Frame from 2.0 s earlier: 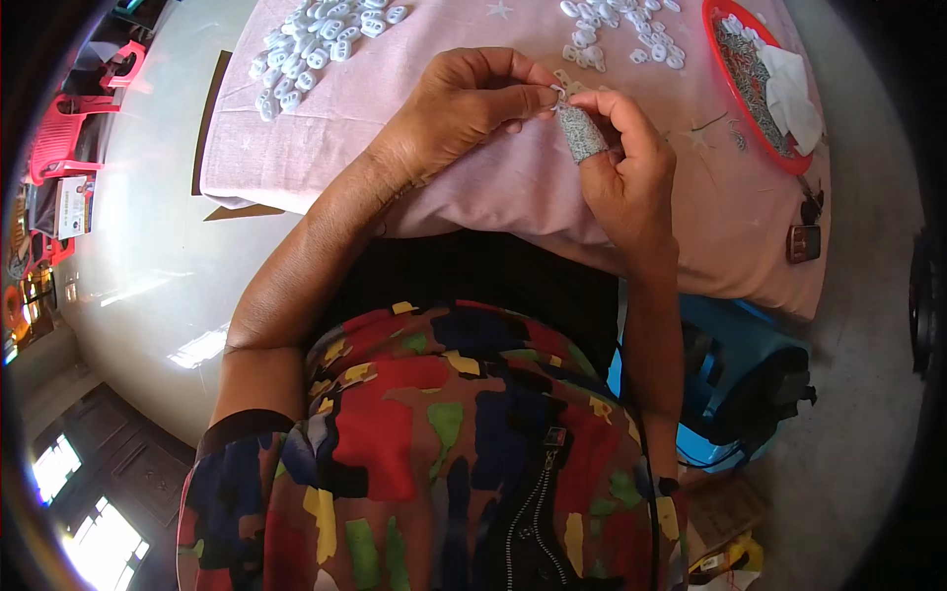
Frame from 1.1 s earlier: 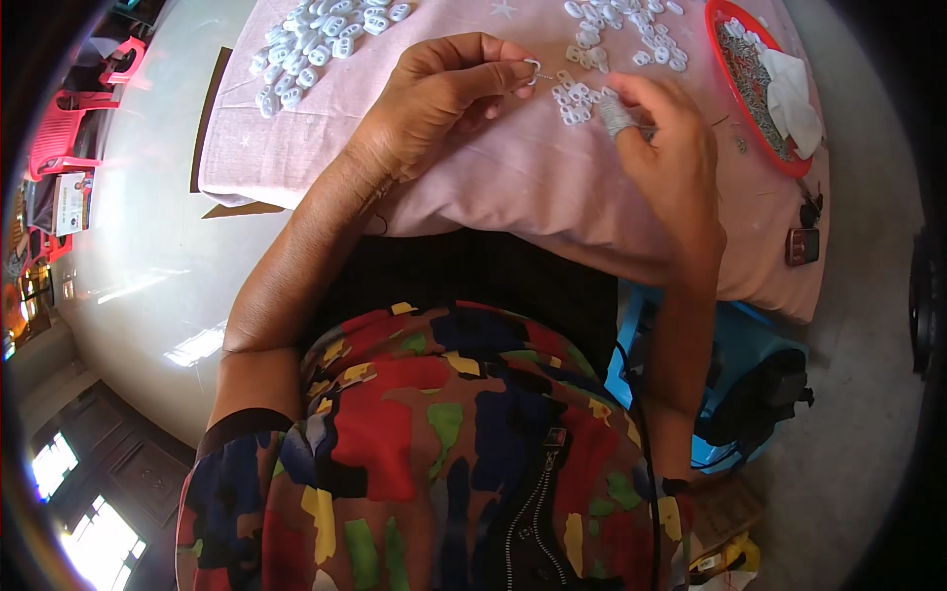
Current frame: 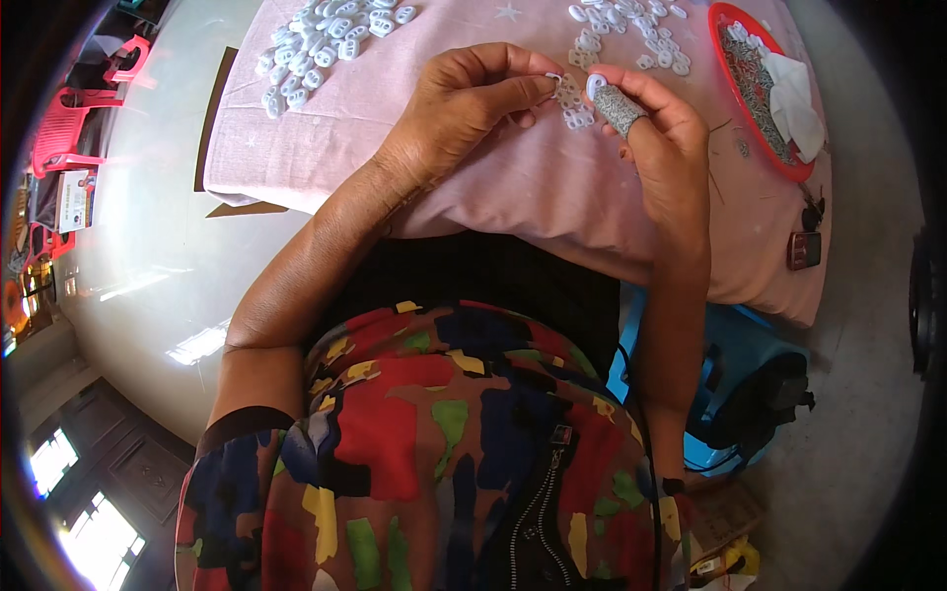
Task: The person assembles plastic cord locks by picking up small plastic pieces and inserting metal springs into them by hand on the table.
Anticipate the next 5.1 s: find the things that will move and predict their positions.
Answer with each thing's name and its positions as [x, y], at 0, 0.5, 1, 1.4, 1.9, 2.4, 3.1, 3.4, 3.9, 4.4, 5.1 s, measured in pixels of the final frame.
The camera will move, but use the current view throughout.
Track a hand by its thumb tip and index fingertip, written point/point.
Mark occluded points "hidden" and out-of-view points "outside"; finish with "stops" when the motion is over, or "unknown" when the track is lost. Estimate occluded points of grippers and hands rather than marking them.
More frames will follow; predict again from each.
white oval cord lock shell: [596, 87] [587, 97] [582, 101] [577, 102] [582, 98] [575, 100] [568, 96] [571, 85] [576, 101] [572, 103] [570, 105]
left hand: [547, 87]/[558, 76] [549, 87]/[556, 83] [548, 94]/[554, 88] [551, 93]/[556, 88] [554, 92]/[560, 86] [549, 95]/[562, 90] [553, 92]/[557, 89] [554, 78]/[557, 80] [563, 84]/[566, 88] [564, 90]/[565, 101] [559, 90]/[562, 100]
right hand: [619, 106]/[595, 75] [612, 116]/[592, 83] [604, 117]/[588, 85] [598, 119]/[584, 86] [602, 116]/[588, 83] [597, 117]/[582, 84] [592, 114]/[573, 81] [573, 114]/[575, 70] [569, 119]/[579, 80] [563, 120]/[571, 76] [564, 114]/[568, 80]

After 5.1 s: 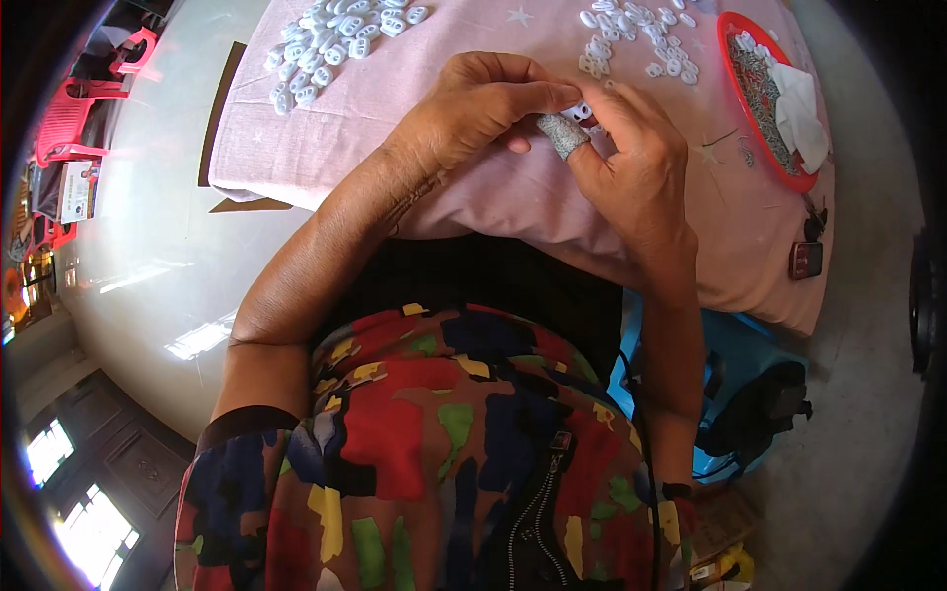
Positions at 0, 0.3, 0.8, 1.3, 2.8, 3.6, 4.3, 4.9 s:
left hand: [570, 96]/[572, 105] [566, 100]/[569, 109] [561, 106]/[563, 111] [551, 84]/[560, 96] [561, 47]/outside outside outside outside
right hand: [574, 119]/[579, 85] [577, 125]/[577, 94] [578, 127]/[578, 113] [573, 118]/[568, 77] [663, 70]/[654, 45] [674, 75]/[654, 39] [672, 74]/[653, 41] [672, 67]/[659, 39]

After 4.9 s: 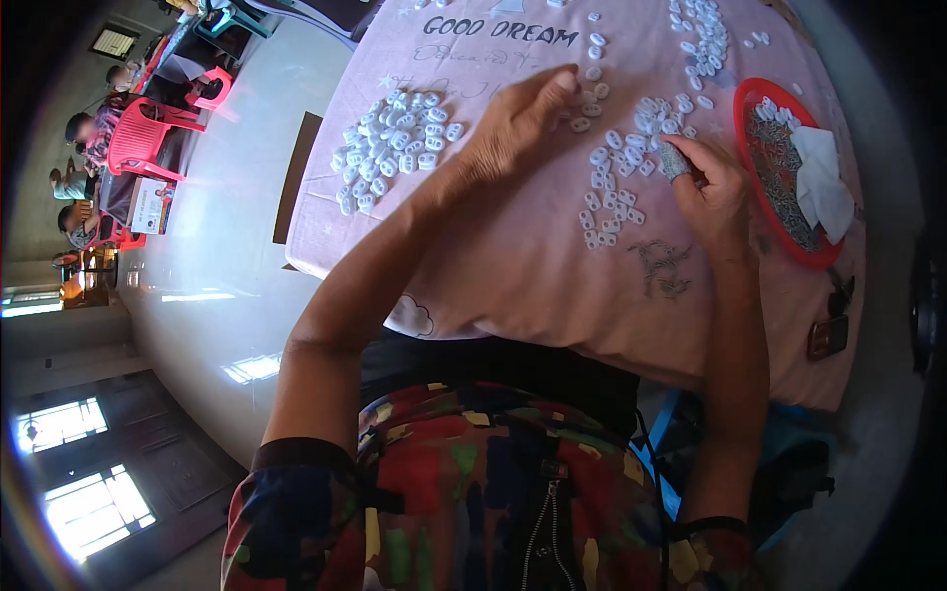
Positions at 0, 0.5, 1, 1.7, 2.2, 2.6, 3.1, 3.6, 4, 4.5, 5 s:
pile of assembled white cord locks: [391, 142] [391, 142] [371, 147] [385, 119] [332, 137] hidden hidden hidden hidden hidden hidden
handful of white oval cord lock shells: [587, 100] [616, 149] [576, 157] stops
left hand: [567, 77]/[572, 71] [622, 165]/[618, 120] [477, 129]/[479, 90] [445, 133]/[408, 68] [401, 111]/[398, 96] [336, 105]/[335, 98] [291, 106]/[310, 111] [290, 142]/[297, 125] [340, 104]/[322, 88] [356, 110]/[351, 90] [585, 162]/[589, 140]
right hand: [686, 162]/[671, 135] [686, 159]/[673, 132] [692, 159]/[676, 132] [702, 158]/[686, 129] [701, 154]/[688, 127] [708, 157]/[695, 130] [710, 154]/[701, 129] [708, 147]/[701, 122] [712, 154]/[700, 126] [693, 156]/[682, 130] [686, 163]/[675, 136]

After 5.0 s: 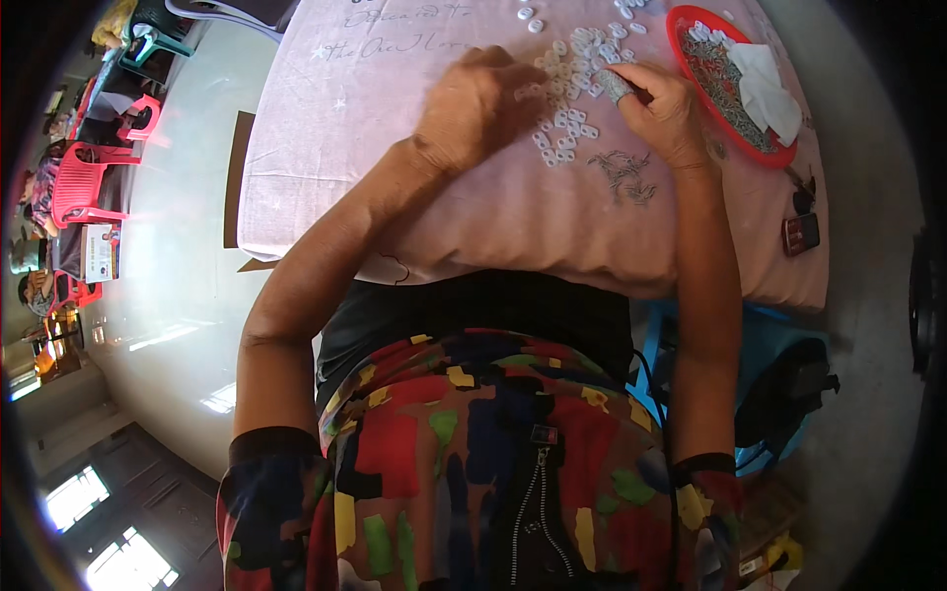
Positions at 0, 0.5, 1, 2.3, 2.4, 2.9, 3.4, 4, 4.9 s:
left hand: [527, 96]/[529, 75] [523, 135]/[526, 116] [520, 150]/[526, 135] [496, 137]/[506, 114] [494, 133]/[506, 111] [508, 149]/[519, 122] [503, 145]/[516, 118] [552, 154]/[562, 128] [555, 157]/[564, 157]
right hand: [626, 87]/[612, 64] [627, 93]/[609, 71] [618, 147]/[597, 131] [625, 150]/[607, 129] [623, 145]/[603, 124] [637, 152]/[626, 133] [623, 153]/[600, 132] [593, 147]/[578, 137] [592, 167]/[581, 147]

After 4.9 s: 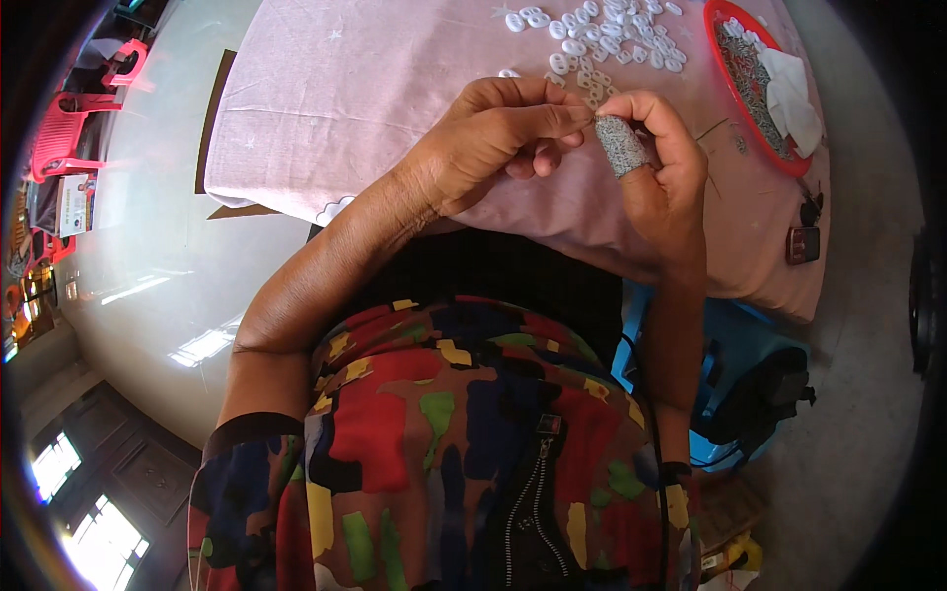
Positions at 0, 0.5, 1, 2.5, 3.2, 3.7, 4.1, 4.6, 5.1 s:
small white plastic cord lock insert: [507, 74] [507, 74] [507, 74] hidden [570, 76] [567, 97] [564, 103] [559, 93] [559, 95]
tiny metal spring: [595, 117] [597, 116] [597, 124] [605, 108] [583, 91] [575, 105] [570, 109] [563, 100] [566, 101]
left hand: [580, 116]/[587, 119] [582, 126]/[584, 128] [582, 135]/[591, 127] [552, 76]/[550, 59] [558, 75]/[568, 71] [555, 93]/[562, 89] stops
right hand: [616, 134]/[608, 111] [612, 138]/[607, 119] [612, 144]/[611, 129] [629, 134]/[620, 107] [600, 115]/[597, 94] [604, 134]/[596, 105] [595, 131]/[590, 110] [586, 121]/[580, 100] [590, 120]/[585, 100]

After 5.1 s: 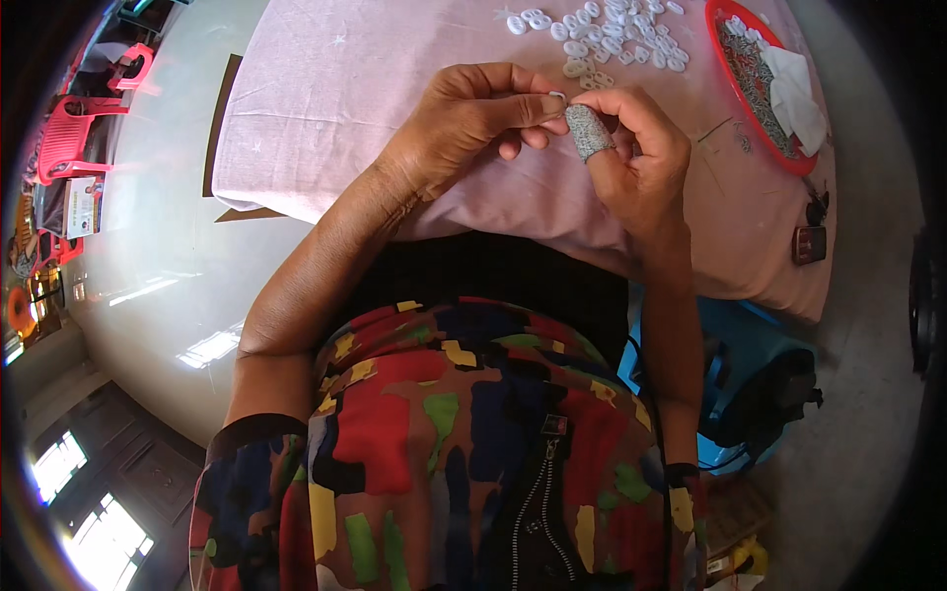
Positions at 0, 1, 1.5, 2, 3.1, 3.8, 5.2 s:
small white plastic cord lock insert: [558, 99] [463, 70] [505, 76] [513, 81] [523, 87] [523, 91] [529, 98]
white oval cord lock shell: hidden [523, 93] [539, 92] [547, 97] stops
left hand: [553, 100]/[560, 97] [463, 76]/[472, 79] [506, 80]/[516, 86] [511, 88]/[521, 87] [523, 92]/[524, 93] [523, 94]/[525, 99] [524, 88]/[531, 93]
right hand: [590, 124]/[584, 104] [542, 100]/[531, 80] [553, 110]/[537, 76] [556, 113]/[543, 80] [569, 103]/[555, 80] [565, 103]/[554, 83] [561, 104]/[551, 80]

